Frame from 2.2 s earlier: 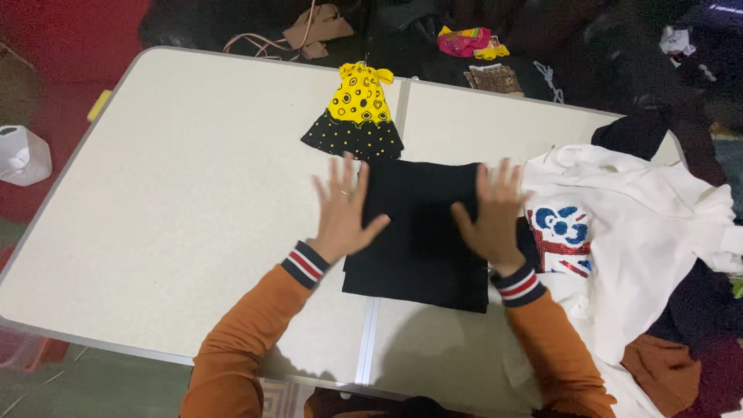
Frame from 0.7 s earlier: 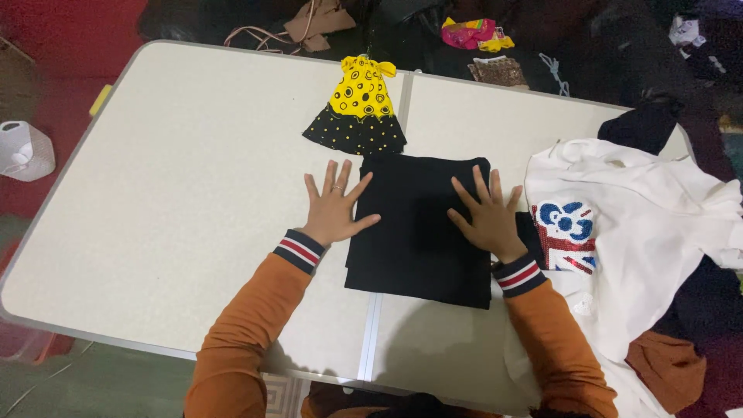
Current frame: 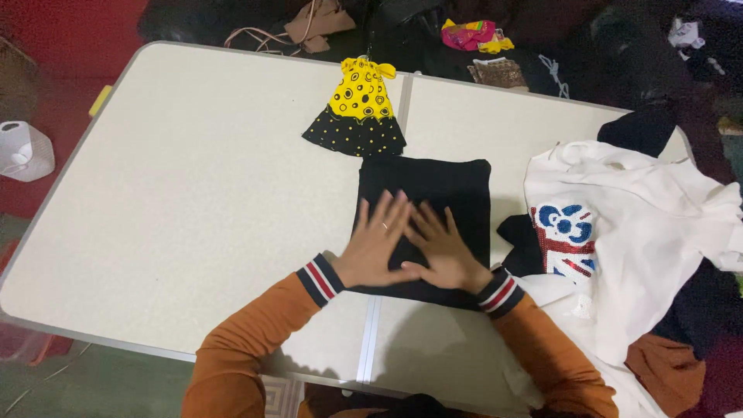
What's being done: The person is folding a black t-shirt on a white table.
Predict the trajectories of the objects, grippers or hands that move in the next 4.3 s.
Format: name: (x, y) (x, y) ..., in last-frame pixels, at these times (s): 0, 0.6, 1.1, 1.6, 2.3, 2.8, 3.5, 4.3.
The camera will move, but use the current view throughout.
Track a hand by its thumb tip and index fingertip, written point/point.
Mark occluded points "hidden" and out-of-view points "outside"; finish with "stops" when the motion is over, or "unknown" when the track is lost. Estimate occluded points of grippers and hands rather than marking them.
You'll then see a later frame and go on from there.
left hand: (420, 276)/(410, 205) (416, 294)/(417, 221) (406, 301)/(416, 219) (404, 259)/(403, 205) (395, 240)/(393, 193) (387, 229)/(380, 183) (391, 220)/(361, 162) (403, 264)/(412, 218)
right hand: (400, 268)/(399, 222) (399, 275)/(403, 224) (400, 277)/(405, 216) (413, 250)/(416, 203) (436, 223)/(446, 185) (449, 210)/(464, 175) (454, 202)/(491, 160) (410, 255)/(408, 218)

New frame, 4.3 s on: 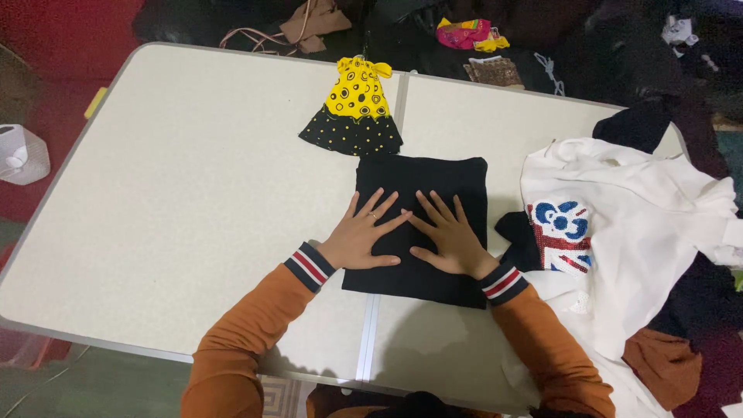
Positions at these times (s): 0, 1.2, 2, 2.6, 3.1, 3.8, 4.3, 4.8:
left hand: (401, 262)/(410, 216) (386, 224)/(383, 186) (410, 280)/(408, 214) (408, 298)/(413, 217) (403, 305)/(415, 223) (403, 299)/(415, 221) stops
right hand: (408, 252)/(405, 216) (450, 206)/(458, 174) (398, 270)/(404, 215) (397, 274)/(402, 217) (395, 275)/(402, 219) (398, 271)/(405, 221) (439, 234)/(443, 195) (440, 229)/(446, 193)

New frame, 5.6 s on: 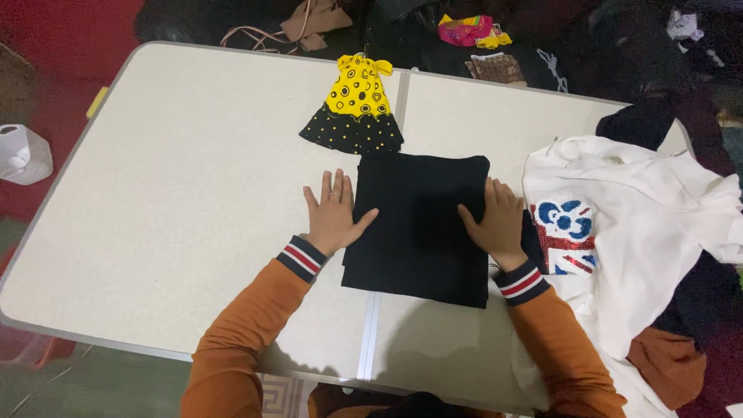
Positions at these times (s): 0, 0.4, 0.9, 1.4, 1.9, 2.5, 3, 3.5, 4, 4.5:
left hand: (377, 211)/(347, 178) (384, 214)/(364, 181) (361, 202)/(361, 163) (399, 258)/(410, 218) (400, 259)/(407, 216) (398, 257)/(398, 202) (393, 237)/(381, 185) (417, 281)/(415, 226) (421, 297)/(419, 227) (418, 304)/(423, 230)
right hand: (458, 207)/(486, 176) (459, 207)/(484, 185) (479, 203)/(486, 174) (418, 254)/(414, 212) (419, 254)/(417, 210) (426, 231)/(439, 192) (443, 218)/(472, 180) (403, 276)/(410, 227) stops

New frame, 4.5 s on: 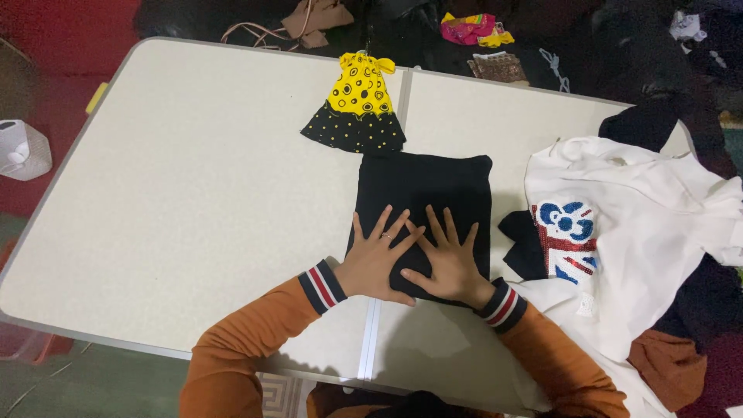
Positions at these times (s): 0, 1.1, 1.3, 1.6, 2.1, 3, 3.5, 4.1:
left hand: (418, 303)/(424, 229) (408, 314)/(423, 233) (387, 315)/(414, 232) (360, 308)/(396, 219) (337, 290)/(373, 200) (369, 220)/(381, 172) (374, 222)/(384, 171) (354, 179)/(360, 162)
right hand: (401, 271)/(408, 221) (402, 272)/(409, 223) (413, 264)/(412, 219) (436, 232)/(445, 194) (454, 215)/(489, 183) (367, 206)/(394, 174) (391, 208)/(398, 170) (463, 211)/(453, 161)

